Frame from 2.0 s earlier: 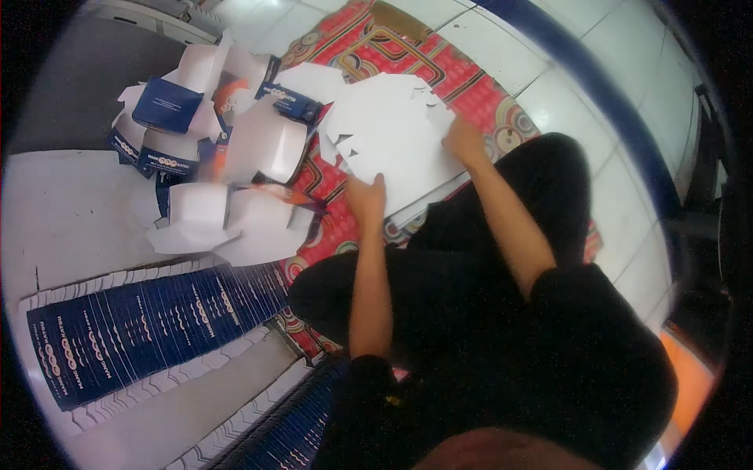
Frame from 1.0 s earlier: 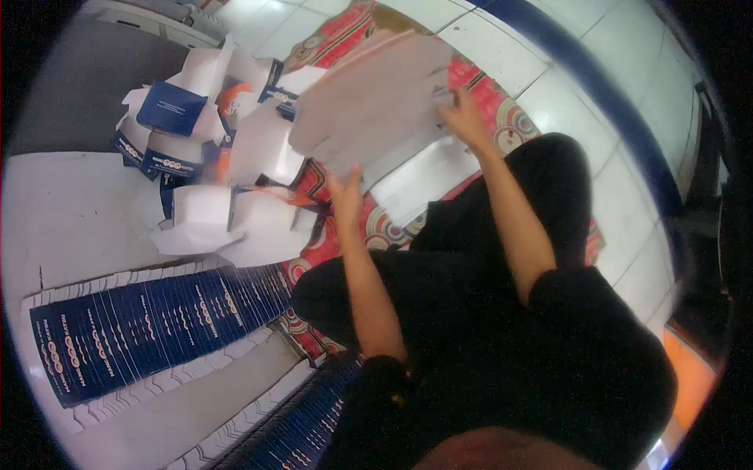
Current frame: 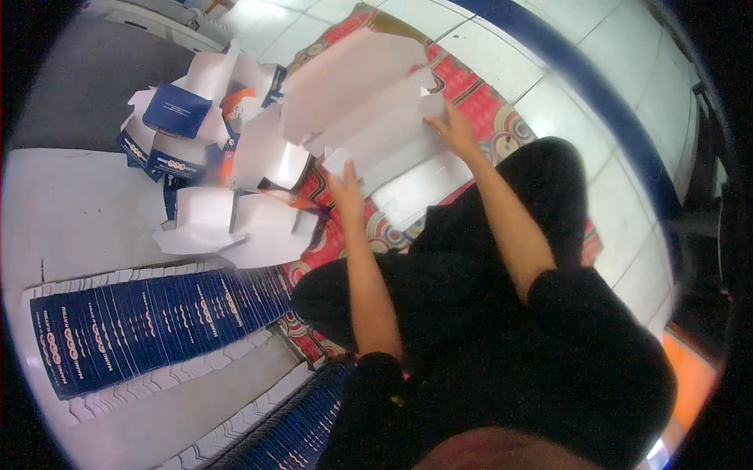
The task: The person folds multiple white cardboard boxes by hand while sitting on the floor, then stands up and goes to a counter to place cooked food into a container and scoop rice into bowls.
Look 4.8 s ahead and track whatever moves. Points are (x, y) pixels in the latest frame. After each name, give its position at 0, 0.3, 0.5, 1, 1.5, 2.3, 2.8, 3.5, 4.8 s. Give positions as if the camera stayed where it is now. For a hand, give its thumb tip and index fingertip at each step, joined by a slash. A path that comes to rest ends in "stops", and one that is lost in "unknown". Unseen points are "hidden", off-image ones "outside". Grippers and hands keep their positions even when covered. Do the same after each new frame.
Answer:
stack of flat white box blanks: (369, 114) (390, 146) (392, 154) (401, 168) (392, 167) (397, 152) (391, 156) (397, 145) (402, 166)
left hand: (349, 160)/(342, 156) (366, 170)/(360, 162) (366, 178)/(363, 173) (379, 185)/(372, 186) (370, 179)/(361, 176) (377, 194)/(376, 193) (387, 198)/(384, 198) (377, 184)/(377, 182) (442, 208)/(420, 208)
right hand: (426, 114)/(435, 96) (431, 128)/(440, 113) (434, 140)/(440, 128) (441, 147)/(441, 140) (426, 151)/(427, 144) (455, 160)/(459, 154) (430, 180)/(428, 179) (430, 178)/(410, 152) (388, 125)/(381, 104)

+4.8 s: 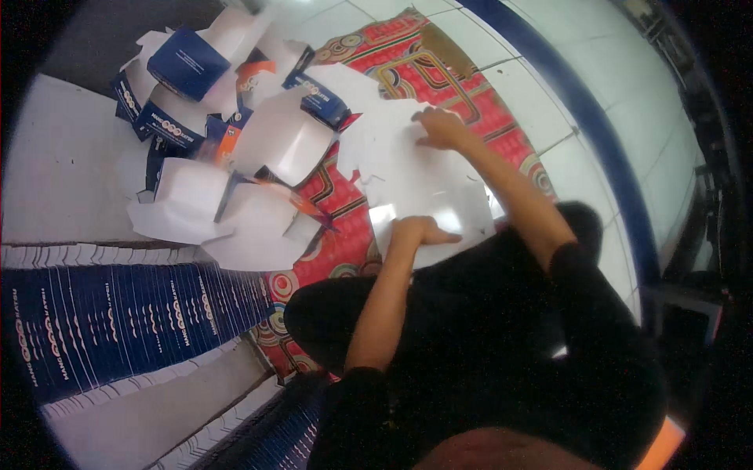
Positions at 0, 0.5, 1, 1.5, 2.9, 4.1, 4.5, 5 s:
stack of flat white box blanks: (424, 188) (421, 190) (429, 213) (434, 224) (447, 217) (457, 255) stops
white and navy cardboard food box: hidden hidden hidden hidden (433, 197) (419, 180) (402, 178) (405, 169)
left hand: (456, 241)/(430, 234) (436, 216)/(429, 190) (433, 212)/(428, 177) (440, 223)/(428, 196) (398, 214)/(377, 210) (400, 199)/(381, 181) (438, 182)/(436, 183) (443, 179)/(442, 176)
right hand: (420, 141)/(417, 117) (424, 149)/(420, 116) (443, 162)/(434, 153) (441, 172)/(429, 163) (488, 199)/(486, 191) (468, 201)/(451, 184) (471, 203)/(463, 179) (458, 194)/(461, 185)

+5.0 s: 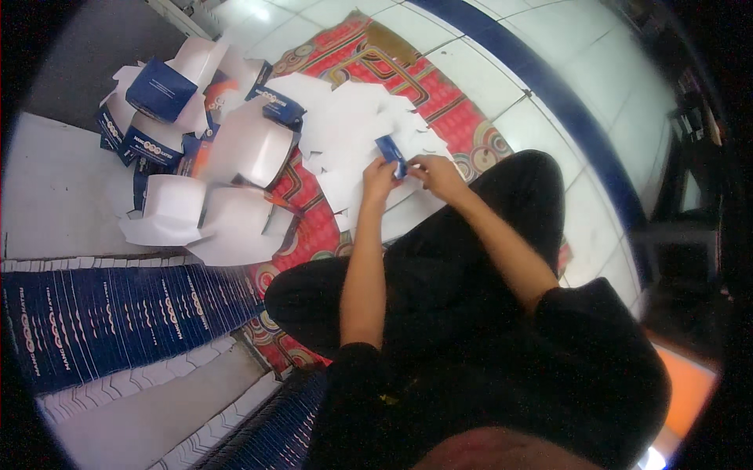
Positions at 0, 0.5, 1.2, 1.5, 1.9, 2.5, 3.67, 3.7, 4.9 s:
white and navy cardboard food box: (359, 155) (359, 158) (373, 148) (364, 132) (355, 133) (350, 127) (399, 139) (403, 142) (372, 172)
left hand: (396, 158)/(395, 156) (405, 162)/(403, 155) (332, 159)/(322, 155) (341, 152)/(351, 154) (354, 149)/(352, 151) (365, 144)/(359, 149) (367, 156)/(367, 158) (370, 157)/(370, 160) (408, 162)/(405, 166)
right hand: (411, 168)/(413, 160) (411, 166)/(417, 165) (428, 152)/(430, 149) (432, 139)/(429, 133) (426, 135)/(427, 123) (393, 168)/(400, 166) (389, 179)/(386, 172) (390, 178)/(387, 171) (407, 142)/(414, 145)

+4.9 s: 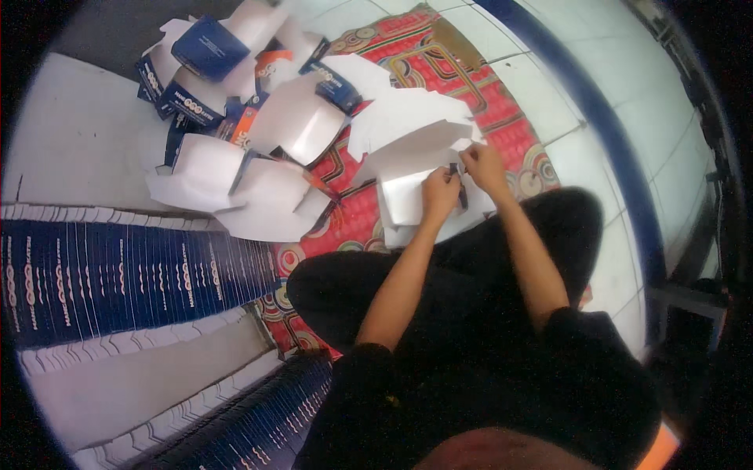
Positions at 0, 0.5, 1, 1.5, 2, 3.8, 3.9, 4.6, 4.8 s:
white and navy cardboard food box: (418, 170) (425, 173) (401, 205) (407, 188) (413, 170) (265, 172) stops
left hand: (458, 169)/(454, 173) (456, 166)/(456, 170) (458, 171)/(452, 172) (473, 182)/(468, 180) (441, 158)/(447, 162) (415, 176)/(378, 165) (413, 176)/(377, 167) (387, 176)/(375, 171) (390, 166)/(385, 168)
right hand: (461, 149)/(467, 153) (463, 163)/(471, 161) (478, 124)/(538, 129) (397, 210)/(423, 198) (456, 147)/(462, 141) (467, 164)/(476, 157) (468, 162)/(476, 155) (469, 156)/(471, 140) (481, 156)/(487, 140)

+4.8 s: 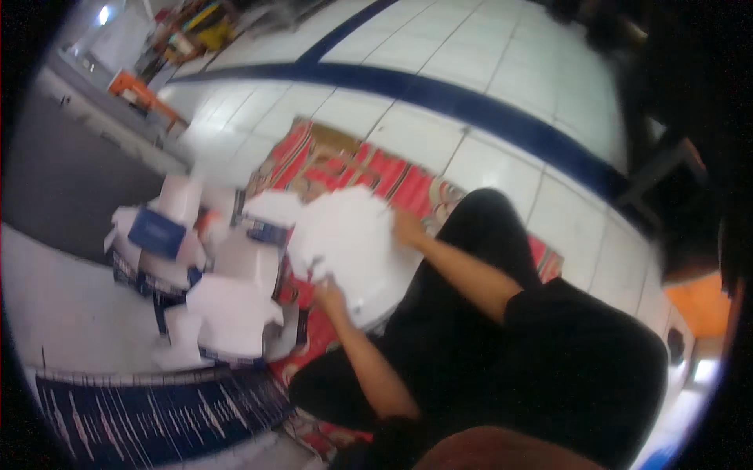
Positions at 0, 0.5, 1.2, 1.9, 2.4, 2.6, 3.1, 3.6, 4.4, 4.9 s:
white and navy cardboard food box: (359, 258) (345, 253) (345, 248) (330, 249) (331, 249) (326, 251) (334, 242) (338, 230) (310, 237) (316, 228)
left hand: (329, 270)/(327, 274) (339, 283)/(333, 282) (361, 243)/(350, 245) (357, 240)/(358, 242) (354, 237)/(352, 234) (347, 239)/(344, 235) (373, 240)/(371, 232) (304, 265)/(298, 262) (315, 250)/(315, 253) (327, 242)/(325, 246)
right hand: (394, 218)/(392, 202) (382, 222)/(379, 209) (394, 243)/(377, 231) (378, 234)/(382, 231) (387, 237)/(385, 221) (383, 233)/(384, 222) (376, 239)/(381, 235) (394, 214)/(391, 208) (364, 231)/(364, 206) (358, 255)/(364, 250)

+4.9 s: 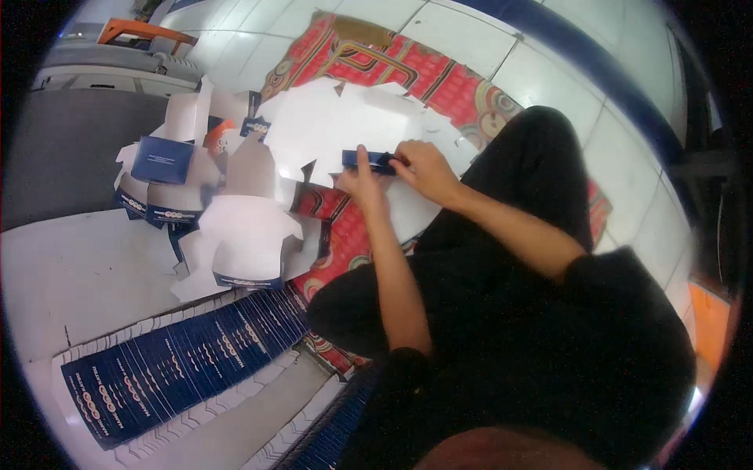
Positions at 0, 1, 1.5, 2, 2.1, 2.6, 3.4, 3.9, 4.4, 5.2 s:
white and navy cardboard food box: (347, 129) (381, 134) (417, 142) (401, 148) (396, 153) (388, 162) (373, 174) (392, 136) (130, 167) (130, 167)
left hand: (360, 145)/(357, 148) (353, 160)/(353, 161) (384, 162)/(385, 167) (377, 166)/(371, 172) (378, 165)/(365, 169) (420, 158)/(421, 163) (400, 153)/(402, 156) (388, 139)/(389, 139) (343, 167)/(336, 169) (377, 194)/(363, 196)
right hand: (395, 162)/(403, 157) (386, 181)/(388, 173) (389, 174)/(392, 169) (436, 107)/(444, 105) (431, 110)/(440, 105) (418, 129)/(428, 135) (405, 147)/(412, 144) (423, 123)/(424, 116) (342, 76)/(346, 50) (443, 135)/(447, 132)

